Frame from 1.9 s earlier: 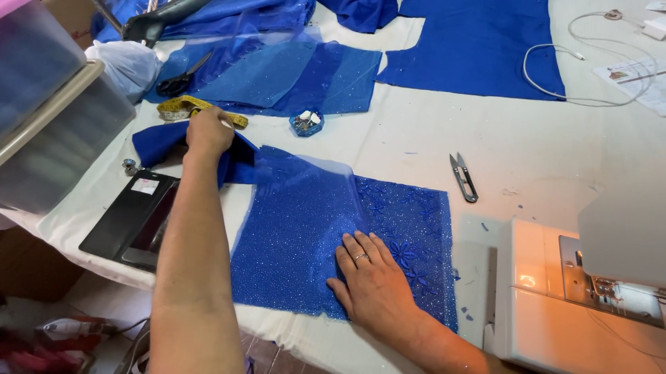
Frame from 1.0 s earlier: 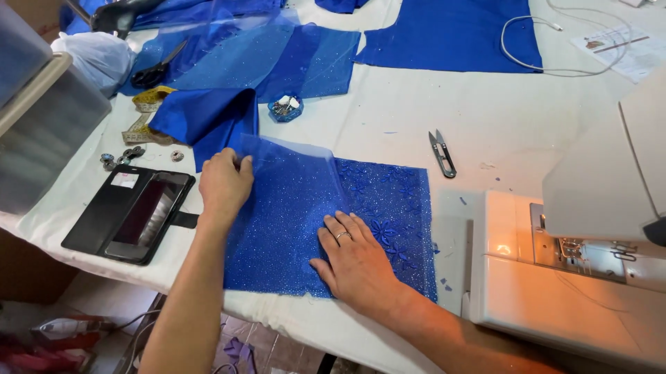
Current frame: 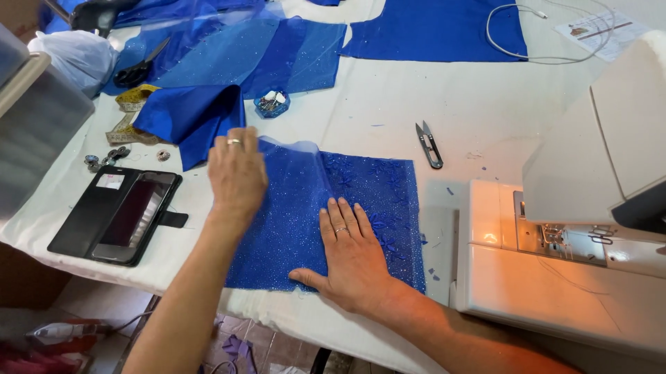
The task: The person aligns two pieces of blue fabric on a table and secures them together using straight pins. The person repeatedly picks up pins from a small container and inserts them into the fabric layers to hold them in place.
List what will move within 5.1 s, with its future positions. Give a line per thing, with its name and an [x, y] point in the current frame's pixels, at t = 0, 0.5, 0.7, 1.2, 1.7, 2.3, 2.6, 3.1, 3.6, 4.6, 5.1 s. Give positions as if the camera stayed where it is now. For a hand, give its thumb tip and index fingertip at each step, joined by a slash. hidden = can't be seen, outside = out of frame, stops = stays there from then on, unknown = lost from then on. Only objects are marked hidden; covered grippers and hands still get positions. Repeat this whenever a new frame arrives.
left hand: [261, 155]/[255, 139] [337, 195]/[335, 179] [336, 192]/[330, 173] [334, 188]/[324, 161] [345, 207]/[323, 159] [346, 215]/[324, 165] [350, 219]/[334, 173] [344, 221]/[332, 194] [352, 233]/[317, 189] [319, 288]/[316, 278] [297, 285]/[304, 281]
right hand: [288, 273]/[321, 208] [288, 272]/[321, 207] [288, 273]/[321, 207] [285, 289]/[319, 215] [316, 343]/[330, 262] [352, 242]/[361, 245] [353, 256]/[365, 250] [344, 281]/[372, 254] [345, 280]/[371, 255] [359, 282]/[326, 197] [361, 291]/[326, 197]

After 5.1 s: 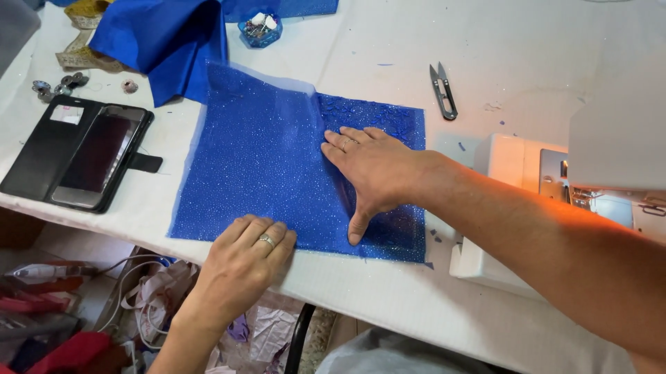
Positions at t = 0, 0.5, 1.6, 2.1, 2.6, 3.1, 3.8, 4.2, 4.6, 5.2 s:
small blue pin container: [260, 28] [260, 28] [260, 28] [260, 28] [260, 28] [260, 28] [260, 28] [260, 28] [259, 31] [326, 57]
left hand: [285, 239]/[293, 234] [300, 251]/[302, 231] [331, 146]/[327, 108] [340, 155]/[329, 109] [344, 163]/[327, 105] [348, 172]/[321, 101] [345, 177]/[318, 108] [334, 171]/[308, 108] [337, 170]/[312, 110] [339, 171]/[311, 107]
right hand: [354, 247]/[321, 144] [354, 246]/[323, 143] [362, 236]/[333, 153] [392, 222]/[349, 195] [396, 248]/[346, 211] [381, 266]/[354, 223] [347, 160]/[334, 149] [292, 42]/[284, 45] [282, 24]/[276, 36] [329, 46]/[326, 48]

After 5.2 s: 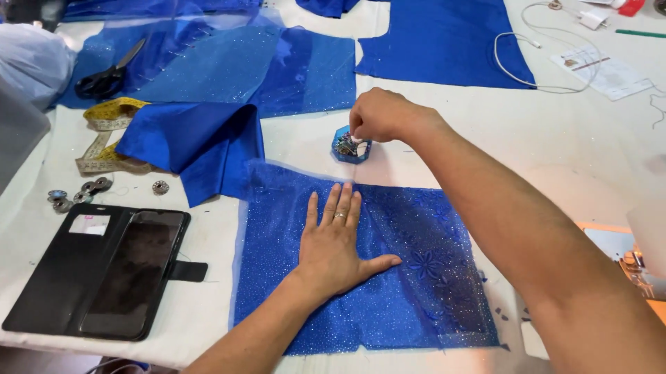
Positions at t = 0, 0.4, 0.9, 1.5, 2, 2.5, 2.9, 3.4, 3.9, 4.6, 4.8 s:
straight pin: hidden hidden hidden [358, 139] [361, 186] [356, 188] [359, 189] [361, 186] [360, 187] [357, 190] [357, 191]
right hand: [358, 138]/[353, 139] [365, 140]/[363, 136] [365, 137]/[363, 137] [374, 143]/[370, 146] [371, 179]/[371, 186] [372, 179]/[367, 190] [371, 187]/[370, 189] [372, 188]/[370, 188] [370, 188]/[367, 188] [363, 192]/[363, 190] [363, 192]/[361, 190]

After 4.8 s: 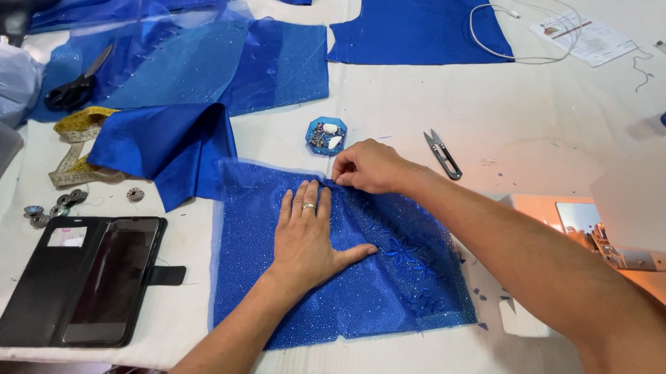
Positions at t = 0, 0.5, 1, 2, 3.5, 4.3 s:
left hand: [379, 251]/[325, 194] [377, 253]/[327, 193] [378, 252]/[328, 194] [377, 254]/[327, 187] [376, 255]/[325, 190] [373, 260]/[341, 194]
right hand: [336, 181]/[336, 179] [357, 187]/[361, 172] [342, 183]/[347, 178] [347, 184]/[346, 177] [323, 122]/[328, 122] [365, 200]/[360, 200]

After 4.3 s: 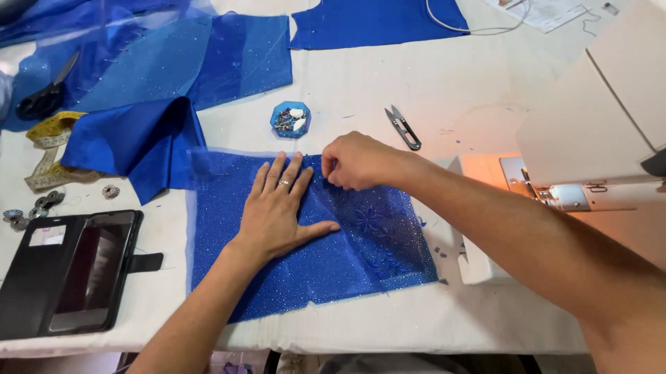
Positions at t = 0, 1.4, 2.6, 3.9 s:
left hand: [341, 230]/[309, 172] [334, 259]/[327, 207] [332, 266]/[326, 215] [329, 263]/[322, 217]
right hand: [332, 175]/[328, 176] [325, 180]/[326, 181] [326, 184]/[326, 184] [331, 188]/[327, 191]

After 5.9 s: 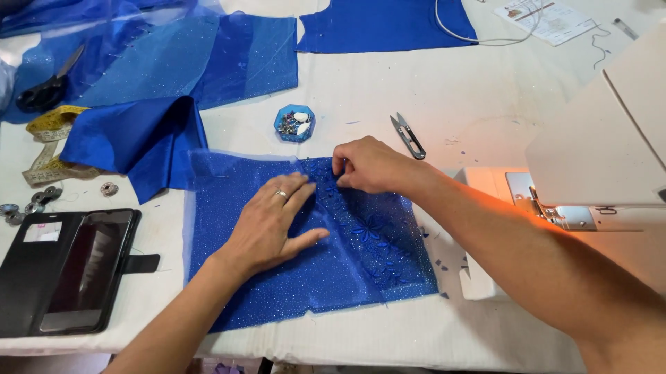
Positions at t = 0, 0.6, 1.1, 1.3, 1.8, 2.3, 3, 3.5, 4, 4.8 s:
straight pin: hidden hidden hidden hidden [282, 101] [308, 171] [354, 236] stops
left hand: [329, 236]/[314, 189] [340, 259]/[322, 192] [346, 289]/[340, 221] [349, 293]/[345, 221] [351, 326]/[356, 246] [365, 359]/[371, 275] [377, 354]/[369, 274] [375, 349]/[371, 277] [377, 352]/[370, 277] [375, 359]/[369, 277]
right hand: [340, 184]/[338, 175] [343, 183]/[347, 179] [315, 117]/[309, 125] [312, 112]/[308, 123] [289, 102]/[292, 106] [313, 170]/[323, 173] [361, 227]/[368, 234] [362, 229]/[369, 236] [362, 230]/[371, 235] [362, 234]/[361, 240]

